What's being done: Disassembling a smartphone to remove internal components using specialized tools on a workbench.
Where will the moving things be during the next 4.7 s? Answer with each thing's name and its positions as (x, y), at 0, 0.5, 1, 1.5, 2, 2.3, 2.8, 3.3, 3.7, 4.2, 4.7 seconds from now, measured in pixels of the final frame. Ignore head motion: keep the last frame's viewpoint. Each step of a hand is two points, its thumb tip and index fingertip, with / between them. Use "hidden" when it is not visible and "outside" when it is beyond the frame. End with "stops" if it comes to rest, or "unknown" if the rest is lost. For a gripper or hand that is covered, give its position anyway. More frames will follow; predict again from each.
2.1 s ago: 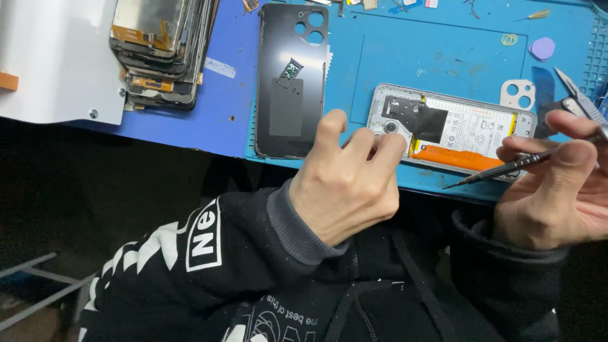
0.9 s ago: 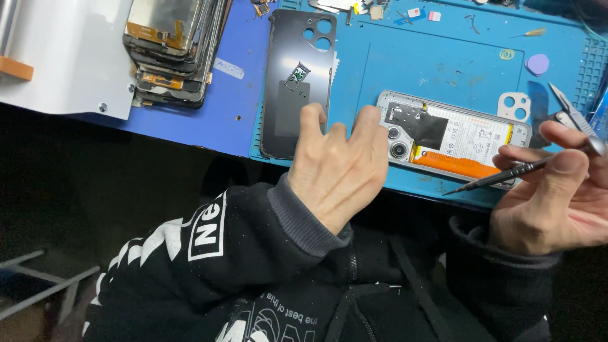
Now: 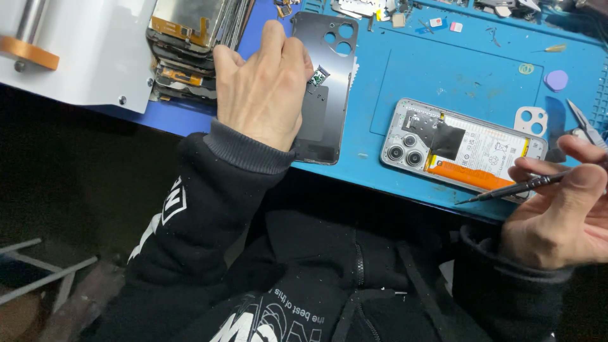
dark precision screwdriver: (530, 184) (533, 173) (493, 116) (462, 116) (428, 118) (414, 109) (420, 111) (413, 123) (417, 115) (424, 118) (532, 158)
left hand: (292, 72)/(297, 68) (283, 77)/(273, 62) (383, 158)/(381, 136) (386, 161)/(382, 145) (396, 137)/(411, 89) (422, 123)/(416, 95) (412, 125)/(415, 101) (376, 131)/(384, 118) (374, 133)/(378, 117) (376, 125)/(376, 122) (375, 121)/(374, 123)
right hand: (584, 180)/(574, 163) (579, 165)/(564, 154) (520, 110)/(538, 90) (484, 99)/(528, 90) (433, 115)/(481, 96) (421, 99)/(446, 84) (436, 103)/(452, 61) (422, 113)/(447, 79) (433, 109)/(453, 71) (440, 117)/(475, 75) (582, 145)/outside

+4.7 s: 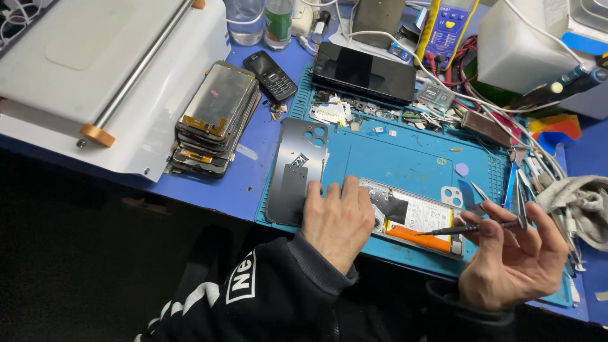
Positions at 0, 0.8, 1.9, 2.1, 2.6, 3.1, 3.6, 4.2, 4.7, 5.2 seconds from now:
dark precision screwdriver: (465, 229) (472, 236) (450, 206) (419, 189) (411, 186) (392, 189) (399, 191) (396, 194) (401, 190) (396, 191)
left hand: (352, 204)/(351, 204) (281, 160)/(281, 158) (360, 224)/(355, 178) (385, 247)/(370, 179) (383, 247)/(370, 183) (376, 247)/(375, 187) (388, 210)/(386, 172) (398, 208)/(403, 182) (377, 207)/(383, 186) (364, 203)/(368, 195)
right hand: (492, 218)/(531, 209) (492, 222)/(526, 217) (479, 210)/(485, 195) (435, 189)/(460, 175) (422, 188)/(445, 174) (398, 184)/(416, 170) (399, 185)/(415, 171) (406, 186)/(424, 175) (406, 184)/(412, 159) (409, 186)/(411, 164)

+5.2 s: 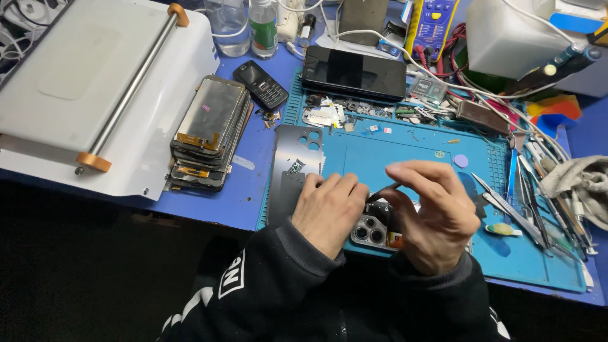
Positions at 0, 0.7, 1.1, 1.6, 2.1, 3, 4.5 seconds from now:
dark precision screwdriver: (382, 194) (380, 197) (453, 206) (458, 217) (468, 220) (473, 213) (373, 186)
left hand: (354, 206)/(358, 197) (355, 205)/(356, 201) (354, 199)/(351, 203) (330, 185)/(331, 186) (278, 164)/(278, 166) (332, 208)/(324, 171) (379, 193)/(379, 175)
right hand: (396, 187)/(394, 165) (386, 192)/(399, 163) (476, 195)/(510, 179) (487, 203)/(522, 188) (502, 210)/(500, 199) (509, 216)/(500, 204) (379, 172)/(396, 172)

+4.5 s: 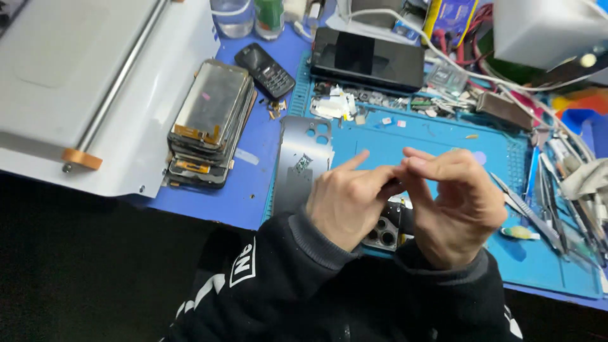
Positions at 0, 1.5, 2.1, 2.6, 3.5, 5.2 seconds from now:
dark precision screwdriver: (392, 182) (394, 174) (395, 176) (485, 215) (485, 222) hidden
left hand: (397, 189)/(397, 169) (363, 185)/(366, 179) (362, 184)/(363, 182) (361, 179)/(362, 179) (288, 156)/(289, 152) (393, 242)/(379, 174)
right hand: (400, 167)/(421, 169) (402, 167)/(411, 138) (406, 167)/(418, 142) (521, 202)/(560, 189) (527, 218)/(519, 201) (598, 241)/(601, 221)

